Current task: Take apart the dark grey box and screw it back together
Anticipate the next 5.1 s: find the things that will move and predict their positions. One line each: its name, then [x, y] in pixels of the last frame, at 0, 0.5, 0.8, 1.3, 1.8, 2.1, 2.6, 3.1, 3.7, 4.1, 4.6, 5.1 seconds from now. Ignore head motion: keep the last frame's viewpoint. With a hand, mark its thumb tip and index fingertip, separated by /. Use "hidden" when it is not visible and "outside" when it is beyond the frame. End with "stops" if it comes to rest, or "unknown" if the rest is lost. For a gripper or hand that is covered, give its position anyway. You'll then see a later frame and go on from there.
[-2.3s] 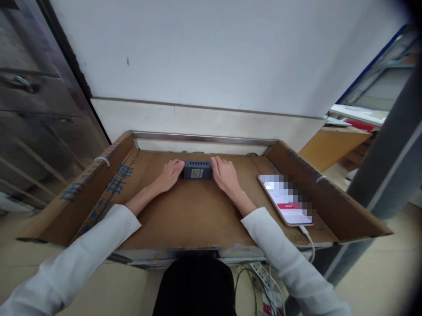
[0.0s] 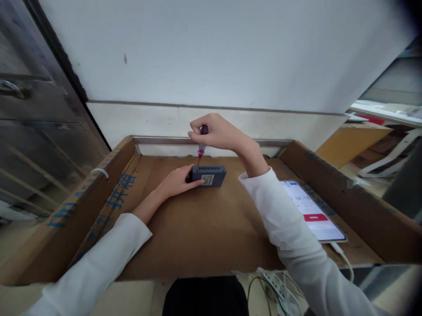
right hand: [190, 134]/[209, 135] [185, 122]/[208, 139] [187, 118]/[205, 139] [185, 117]/[202, 140] [185, 116]/[201, 139] [189, 113]/[204, 136] [193, 119]/[201, 133] [196, 140]/[191, 138] [191, 115]/[194, 130] [193, 127]/[197, 131] [188, 114]/[194, 129] [195, 125]/[197, 132]

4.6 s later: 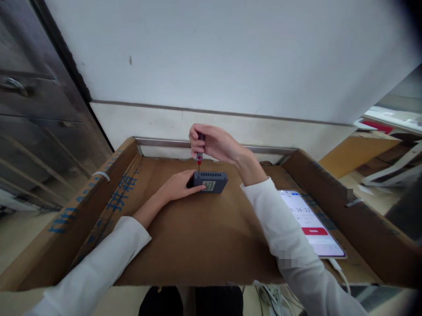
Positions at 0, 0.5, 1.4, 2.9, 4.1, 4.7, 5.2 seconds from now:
right hand: [193, 123]/[198, 138] [199, 133]/[201, 141] [186, 132]/[193, 140] [197, 138]/[197, 138] [180, 124]/[191, 136] [186, 124]/[184, 134] [198, 113]/[204, 129]

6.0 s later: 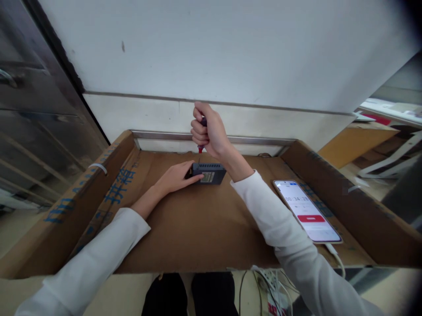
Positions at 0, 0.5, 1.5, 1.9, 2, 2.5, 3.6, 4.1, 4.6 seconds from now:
purple and red screwdriver: [201, 142] [194, 144] [198, 141] [196, 146] [196, 147] [196, 142] [190, 143] [206, 148] [207, 154]
left hand: [204, 176]/[194, 174] [203, 176]/[194, 174] [203, 176]/[195, 174] [203, 178]/[198, 170] [203, 179]/[198, 171] [202, 174]/[195, 173] [201, 173]/[200, 161] [198, 172]/[199, 164] [198, 172]/[197, 166]
right hand: [192, 99]/[202, 119] [183, 101]/[189, 119] [190, 113]/[189, 120] [177, 118]/[185, 122] [178, 120]/[188, 125] [188, 113]/[185, 124] [177, 116]/[180, 126] [213, 123]/[206, 129] [220, 126]/[212, 135]

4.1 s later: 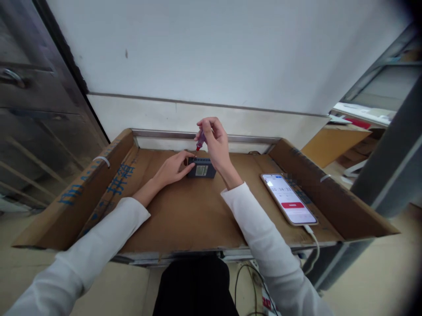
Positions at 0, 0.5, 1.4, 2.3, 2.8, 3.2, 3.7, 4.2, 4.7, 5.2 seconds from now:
dark grey box: [202, 168] [200, 169] [202, 168] [202, 168] [202, 168] [202, 168] [202, 168] [203, 188] [200, 179] [200, 174]
purple and red screwdriver: [200, 141] [201, 146] [218, 141] [227, 144] [225, 144] [219, 142] [214, 144] [213, 148] [216, 147] [227, 146]
left hand: [193, 165]/[194, 159] [194, 166]/[193, 160] [194, 160]/[193, 161] [182, 152]/[178, 153] [178, 157]/[175, 158] [171, 161]/[167, 163] [170, 147]/[172, 152] [204, 189]/[208, 179] [202, 173]/[205, 174] [200, 168]/[198, 162]
right hand: [205, 119]/[200, 125] [211, 122]/[206, 130] [234, 122]/[226, 133] [244, 117]/[235, 132] [240, 116]/[238, 125] [223, 118]/[229, 125] [211, 123]/[210, 125] [213, 126]/[211, 129] [216, 125]/[213, 127] [247, 115]/[235, 127]

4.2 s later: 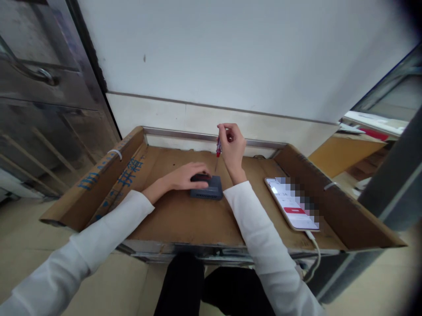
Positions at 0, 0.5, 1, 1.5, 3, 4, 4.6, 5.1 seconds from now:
dark grey box: [206, 187] [204, 178] [204, 173] stops
purple and red screwdriver: [219, 148] [222, 148] [232, 147] [233, 147] [221, 145] [222, 144] [225, 147] [226, 144]
left hand: [208, 187]/[212, 178] [206, 171]/[209, 173] [204, 166]/[203, 161] [207, 175]/[202, 166] [207, 173]/[199, 164] stops
right hand: [220, 127]/[218, 130] [223, 126]/[220, 128] [253, 119]/[241, 129] [257, 116]/[241, 130] [221, 124]/[220, 128] [225, 124]/[224, 128] [228, 122]/[231, 128] [236, 116]/[227, 127]

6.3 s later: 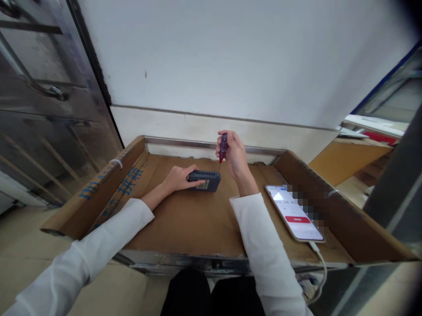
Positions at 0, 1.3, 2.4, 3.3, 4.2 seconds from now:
right hand: [229, 129]/[221, 135] [231, 127]/[223, 135] [227, 132]/[234, 136] [225, 129]/[224, 135] [224, 130]/[226, 135]

